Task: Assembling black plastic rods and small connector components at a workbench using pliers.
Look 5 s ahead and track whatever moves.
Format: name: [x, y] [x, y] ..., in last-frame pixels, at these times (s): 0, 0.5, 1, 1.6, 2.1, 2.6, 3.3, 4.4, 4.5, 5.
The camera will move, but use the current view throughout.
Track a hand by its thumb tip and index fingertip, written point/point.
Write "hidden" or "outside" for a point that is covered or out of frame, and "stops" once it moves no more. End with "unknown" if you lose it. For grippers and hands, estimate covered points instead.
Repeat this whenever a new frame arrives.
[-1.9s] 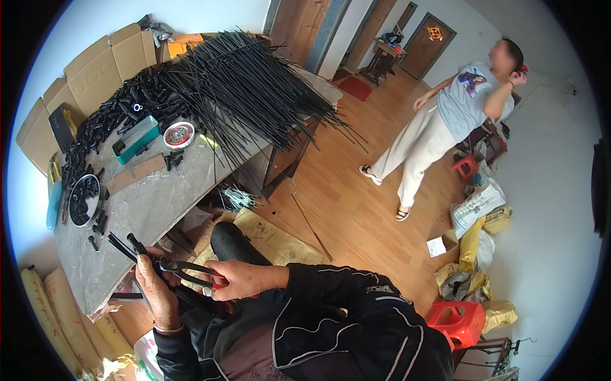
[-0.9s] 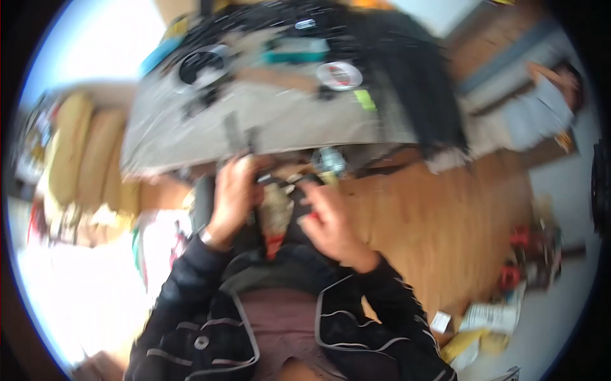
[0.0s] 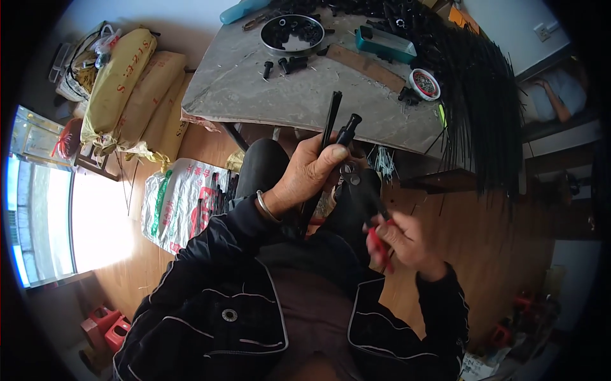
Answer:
red-handled pliers: [370, 215] [363, 218] [366, 220] [357, 229] [426, 75] [420, 69] [423, 59] [369, 139] [370, 139] [393, 153]
bundle of black rods with connector: [321, 166] [322, 166] [322, 166] [322, 165] [316, 147] [314, 152] [311, 156] [332, 176] [332, 175] [349, 170]
left hand: [342, 141]/[349, 158] [340, 142]/[348, 158] [342, 139]/[352, 165] [338, 128]/[348, 155] [324, 111]/[335, 135] [322, 113]/[333, 136] [315, 109]/[328, 132] [338, 130]/[345, 160] [339, 130]/[346, 160] [362, 152]/[371, 157]
right hand: [376, 233]/[374, 225] [359, 231]/[349, 223] [363, 226]/[346, 230] [356, 233]/[350, 249] [421, 80]/[427, 81] [418, 74]/[425, 77] [419, 69]/[421, 71] [360, 133]/[356, 135] [361, 133]/[358, 135] [375, 146]/[374, 142]

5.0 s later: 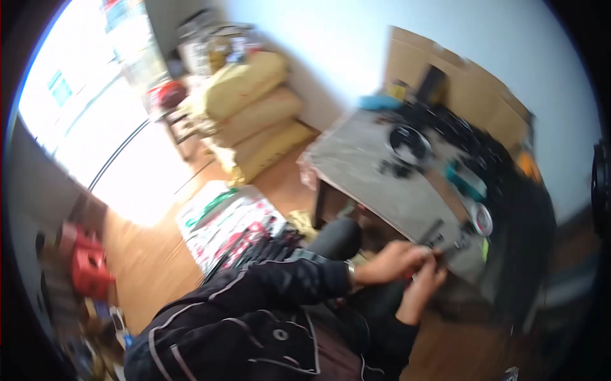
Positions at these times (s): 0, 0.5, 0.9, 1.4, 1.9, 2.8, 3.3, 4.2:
red-handled pliers: [439, 260] [435, 258] [433, 259] [445, 261] [409, 248] [424, 265] [419, 261] [419, 269]
bundle of black rods with connector: [406, 262] [398, 259] [396, 257] [400, 257] [376, 247] [390, 262] [388, 256] [394, 260]
left hand: [421, 251]/[424, 257] [425, 243]/[433, 247] [422, 243]/[431, 249] [426, 242]/[431, 247] [400, 228]/[401, 243] [412, 235]/[418, 247] [406, 228]/[411, 240] [412, 234]/[414, 245]
right hand: [429, 251]/[428, 248] [430, 247]/[429, 244] [426, 247]/[424, 243] [431, 247]/[428, 244] [412, 245]/[416, 243] [423, 254]/[416, 252] [415, 251]/[409, 250] [418, 257]/[418, 256]

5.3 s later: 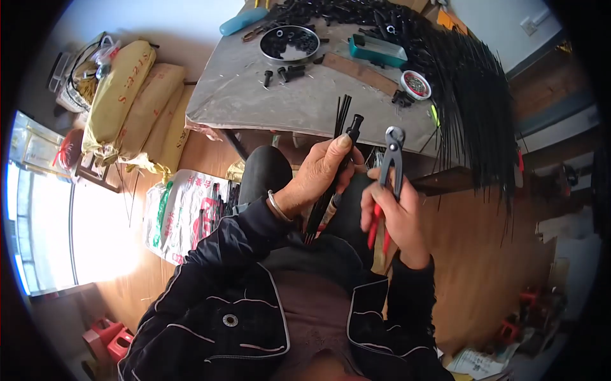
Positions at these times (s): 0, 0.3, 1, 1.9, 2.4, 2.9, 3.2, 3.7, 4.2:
red-handled pliers: [389, 189] [381, 223] [388, 229] [391, 209] [391, 210] [378, 187] [380, 123] [374, 114] [374, 114]
bundle of black rods with connector: [330, 173] [337, 174] [338, 177] [334, 171] [335, 171] [327, 166] [304, 150] [280, 112] [419, 206]
left hand: [344, 135]/[360, 162] [355, 145]/[364, 172] [360, 150]/[367, 172] [351, 137]/[359, 167] [352, 138]/[361, 166] [343, 130]/[350, 150] [320, 118]/[312, 133] [218, 27]/[224, 51] [356, 200]/[357, 212]
right hand: [375, 187]/[369, 179] [370, 229]/[360, 220] [376, 226]/[362, 221] [379, 212]/[372, 205] [381, 216]/[375, 211] [369, 188]/[371, 176] [356, 126]/[373, 115] [311, 203]/[309, 185] [412, 196]/[406, 196]

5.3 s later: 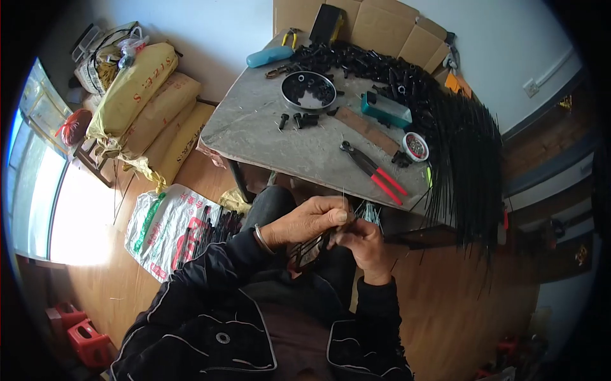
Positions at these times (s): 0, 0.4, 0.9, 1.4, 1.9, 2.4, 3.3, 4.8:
bundle of black rods with connector: [323, 241] [340, 235] [326, 231] [333, 222] [333, 222] [332, 231] [338, 232] [338, 234]
small black plastic connector: hidden hidden hidden hidden [352, 175] [349, 190] [362, 188] [356, 190]
left hand: [348, 219]/[339, 224] [363, 207]/[353, 223] [346, 156]/[345, 163] [316, 98]/[311, 92] [353, 169]/[357, 171] [348, 181]/[355, 186] [361, 197]/[366, 187] [352, 187]/[357, 181]
right hand: [336, 238]/[335, 232] [345, 224]/[347, 224] [336, 220]/[337, 217] [337, 213]/[339, 213] [338, 206]/[339, 207] [335, 212]/[337, 213] [341, 209]/[339, 207] [343, 202]/[345, 208]

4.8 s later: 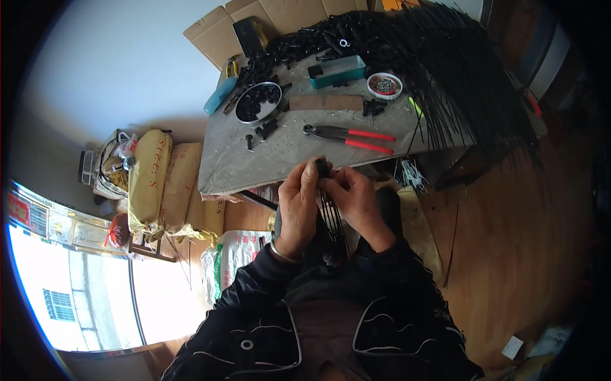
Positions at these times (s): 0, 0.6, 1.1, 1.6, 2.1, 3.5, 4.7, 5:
red-handled pliers: [347, 137] [347, 137] [347, 137] [347, 137] [347, 137] [348, 193] [339, 241] [347, 216]
bundle of black rods with connector: [329, 215] [321, 218] [314, 223] [303, 223] [299, 227] [287, 210] [285, 219] [280, 214]
small black plastic connector: [323, 167] [301, 176] [296, 183] [286, 184] [285, 196] [291, 195] [291, 203] [287, 199]
left hand: [312, 167]/[322, 157] [306, 181]/[307, 169] [307, 193]/[317, 186] [265, 174]/[298, 186] [262, 179]/[296, 204] [273, 176]/[307, 192] [271, 179]/[305, 200] [270, 181]/[304, 201]
right hand: [321, 183]/[331, 187] [318, 188]/[322, 192] [313, 200]/[318, 204] [304, 197]/[314, 183] [302, 188]/[303, 201] [363, 199]/[360, 187] [344, 248]/[341, 247] [352, 234]/[349, 222]

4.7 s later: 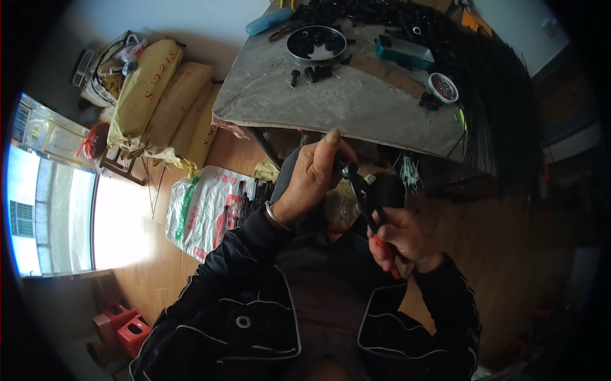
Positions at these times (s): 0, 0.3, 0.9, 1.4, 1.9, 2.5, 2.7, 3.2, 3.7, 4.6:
red-handled pliers: [372, 218] [382, 195] [373, 219] [371, 221] [369, 221] [368, 222] [375, 200] [446, 80] [451, 77] [394, 144]
bundle of black rods with connector: [327, 176] [322, 169] [329, 185] [327, 189] [327, 189] [332, 191] [330, 174] [334, 156] [338, 154] [350, 184]
left hand: [331, 128]/[351, 164] [328, 129]/[350, 164] [327, 132]/[352, 163] [330, 136]/[350, 169] [332, 135]/[353, 175] [340, 141]/[352, 182] [326, 127]/[344, 162] [324, 122]/[344, 158] [330, 121]/[350, 156] [344, 142]/[370, 149]
right hand: [383, 228]/[371, 224] [384, 214]/[383, 201] [389, 235]/[380, 235] [368, 228]/[362, 237] [366, 229]/[355, 230] [359, 226]/[365, 248] [366, 207]/[368, 212] [442, 84]/[448, 83] [447, 80]/[454, 82] [371, 142]/[371, 138]

